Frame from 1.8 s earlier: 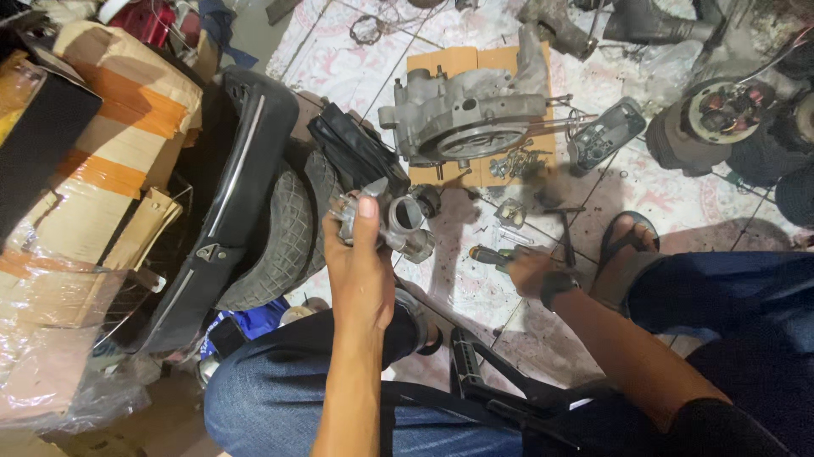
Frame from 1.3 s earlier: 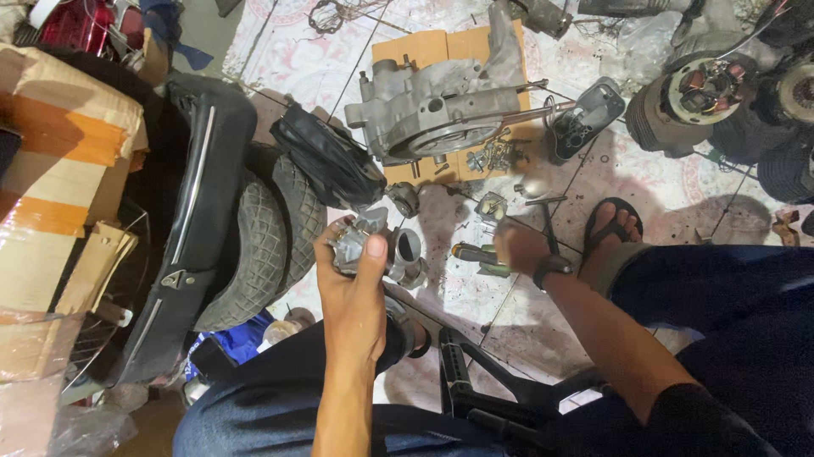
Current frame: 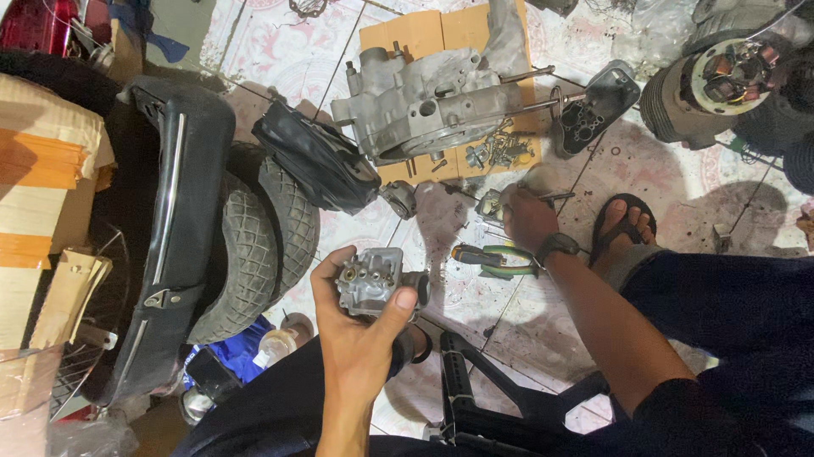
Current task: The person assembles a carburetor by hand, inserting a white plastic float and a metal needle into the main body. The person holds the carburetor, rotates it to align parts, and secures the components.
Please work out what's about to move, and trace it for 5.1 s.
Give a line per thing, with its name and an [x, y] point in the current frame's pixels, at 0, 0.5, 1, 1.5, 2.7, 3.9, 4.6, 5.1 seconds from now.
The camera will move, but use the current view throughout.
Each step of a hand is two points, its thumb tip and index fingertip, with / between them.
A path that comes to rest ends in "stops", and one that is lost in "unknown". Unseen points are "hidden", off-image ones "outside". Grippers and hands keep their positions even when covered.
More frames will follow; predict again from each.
grey metal carburetor body: [375, 282] [378, 282] [379, 281] [378, 283] [375, 282] [397, 289] [357, 280] [343, 271]
white plastic float: [491, 203] [491, 203] [493, 201] [492, 202] [490, 204] [409, 227] [359, 223] [346, 215]
left hand: [407, 295]/[355, 254] [411, 293]/[358, 255] [412, 291]/[361, 255] [411, 293]/[361, 257] [408, 290]/[357, 255] [388, 304]/[394, 235] [353, 280]/[348, 229] [338, 275]/[334, 226]
right hand: [507, 210]/[507, 203] [509, 216]/[501, 206] [489, 203]/[501, 206] [479, 217]/[492, 213] [484, 217]/[492, 209] [442, 267]/[421, 227] [470, 182]/[488, 194] [478, 169]/[488, 183]

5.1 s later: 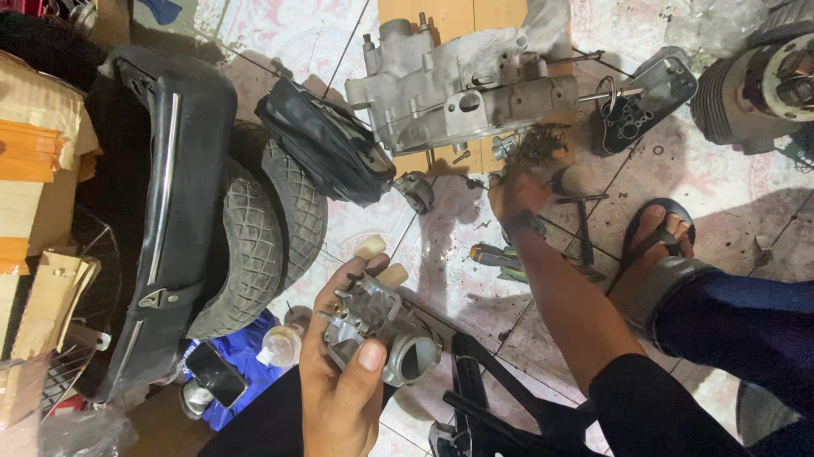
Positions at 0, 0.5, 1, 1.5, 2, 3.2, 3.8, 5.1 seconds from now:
grey metal carburetor body: [376, 330] [374, 335] [384, 353] [397, 348] stops
white plastic float: [382, 260] [378, 265] [391, 279] [404, 278] [400, 282] [398, 277] stops
left hand: [374, 348]/[361, 261] [371, 358]/[356, 267] [385, 378]/[368, 273] [402, 369]/[378, 271] [403, 370]/[377, 275] [406, 361]/[378, 272] stops
right hand: [504, 163]/[515, 179] [493, 175]/[502, 171] [527, 194]/[543, 195] [519, 203]/[531, 214] [517, 205]/[522, 204] [502, 204]/[513, 193] [503, 206]/[513, 201] [513, 216]/[515, 217]

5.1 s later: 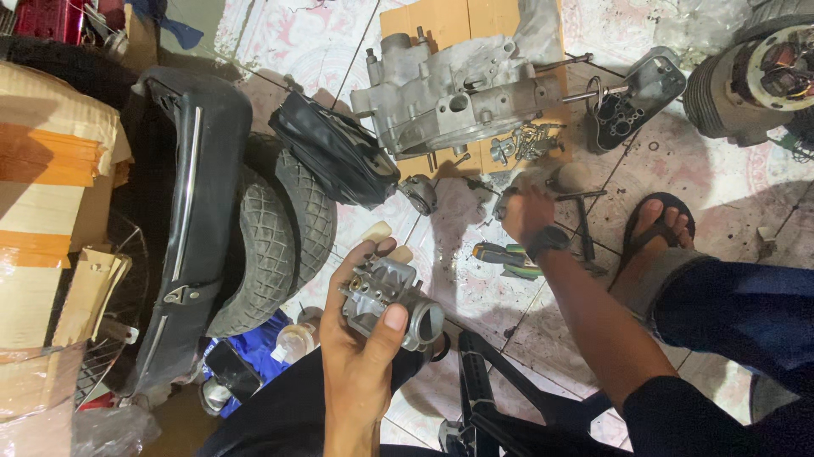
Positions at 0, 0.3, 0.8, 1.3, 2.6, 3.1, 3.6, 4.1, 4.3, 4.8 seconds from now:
grey metal carburetor body: [388, 302] [389, 304] [413, 340] [432, 415] outside outside outside outside outside outside
white plastic float: [389, 242] [390, 245] [410, 259] [449, 323] [602, 387] [556, 411] [543, 451] outside stops
tiny metal float needle: hidden hidden hidden hidden [645, 298] [598, 343] [567, 361] [548, 392] [535, 403] hidden
left hand: [398, 310]/[373, 245] [402, 317]/[377, 246] [443, 378]/[402, 265] outside/[436, 312] outside/[509, 436] [539, 451]/[521, 381] outside/[510, 436] outside outside outside
right hand: [514, 214]/[516, 214] [512, 216]/[513, 207] [514, 218]/[513, 215] [500, 194]/[515, 212] [667, 307]/[640, 296] [620, 355]/[610, 342] [592, 376]/[562, 327] [572, 408]/[539, 378] [555, 413]/[521, 394] [545, 422]/[514, 402]

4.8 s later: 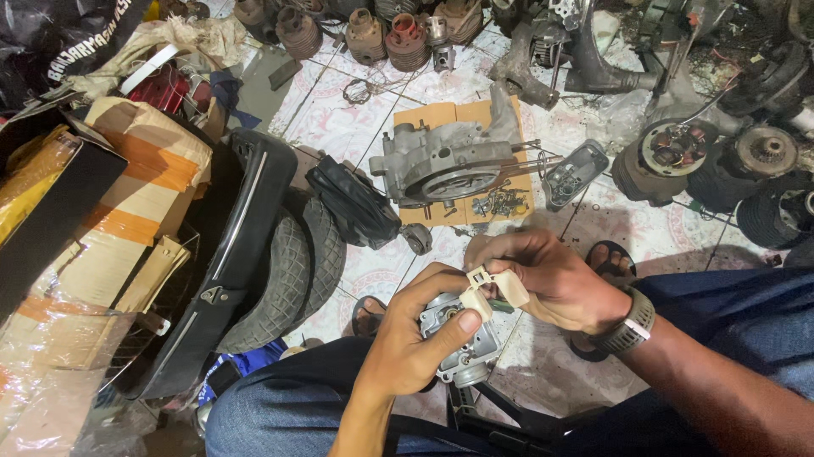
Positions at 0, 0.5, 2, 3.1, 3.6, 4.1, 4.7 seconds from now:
grey metal carburetor body: [460, 340] [463, 342] [462, 342] [468, 311] [456, 298] stops
white plastic float: [493, 292] [496, 295] [496, 296] [481, 256] [457, 293] stops
left hand: [475, 315]/[480, 292] [480, 317]/[486, 298] [480, 319]/[487, 304] [409, 289]/[459, 268] [386, 307]/[446, 257] stops
right hand: [492, 270]/[474, 267] [495, 272]/[481, 274] [494, 283]/[485, 281] [495, 294]/[493, 225] [468, 336]/[466, 264] [467, 332]/[469, 263] [467, 333]/[472, 262]

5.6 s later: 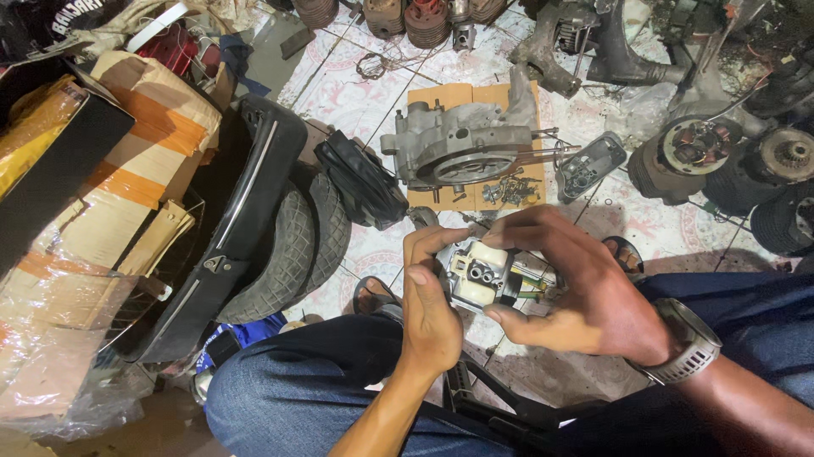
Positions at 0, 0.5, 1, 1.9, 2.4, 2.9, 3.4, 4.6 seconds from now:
grey metal carburetor body: [478, 275] [473, 275] [474, 275] [471, 249] [398, 225] [376, 217] stops
white plastic float: [480, 273] [480, 272] [478, 272] [469, 239] [389, 210] [365, 206] [364, 209] [370, 210]
left hand: [413, 275]/[463, 234] [412, 273]/[456, 235] [415, 275]/[458, 234] [480, 279]/[447, 208] [403, 244]/[363, 189] [383, 237]/[337, 188] [379, 237]/[339, 193] [386, 237]/[345, 196]
right hand: [487, 313]/[498, 243] [488, 310]/[498, 242] [487, 310]/[495, 242] [487, 262]/[470, 198] [512, 212]/[504, 213] [512, 237]/[513, 242] [500, 257]/[504, 243] [506, 250]/[509, 250]

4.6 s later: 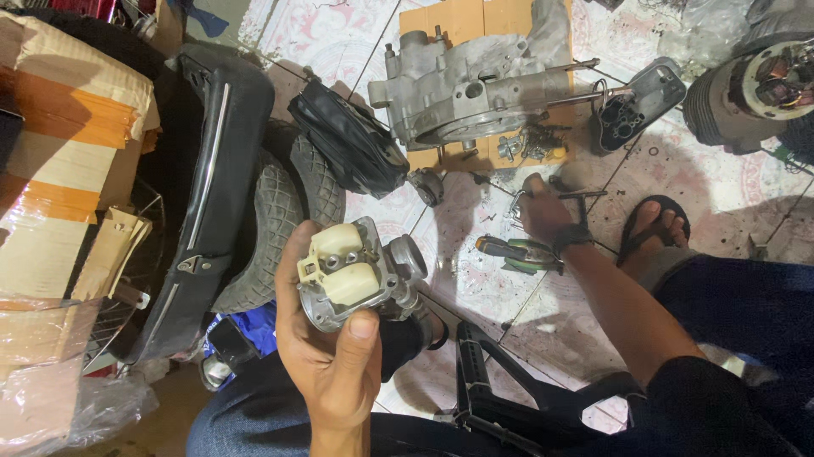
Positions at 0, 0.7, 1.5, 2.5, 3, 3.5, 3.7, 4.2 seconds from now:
right hand: [523, 210]/[526, 211] [521, 217]/[526, 216] [512, 229]/[526, 211] [526, 216]/[516, 212] [528, 212]/[525, 205] [520, 218]/[522, 217] [518, 210]/[518, 206] [538, 202]/[531, 205]

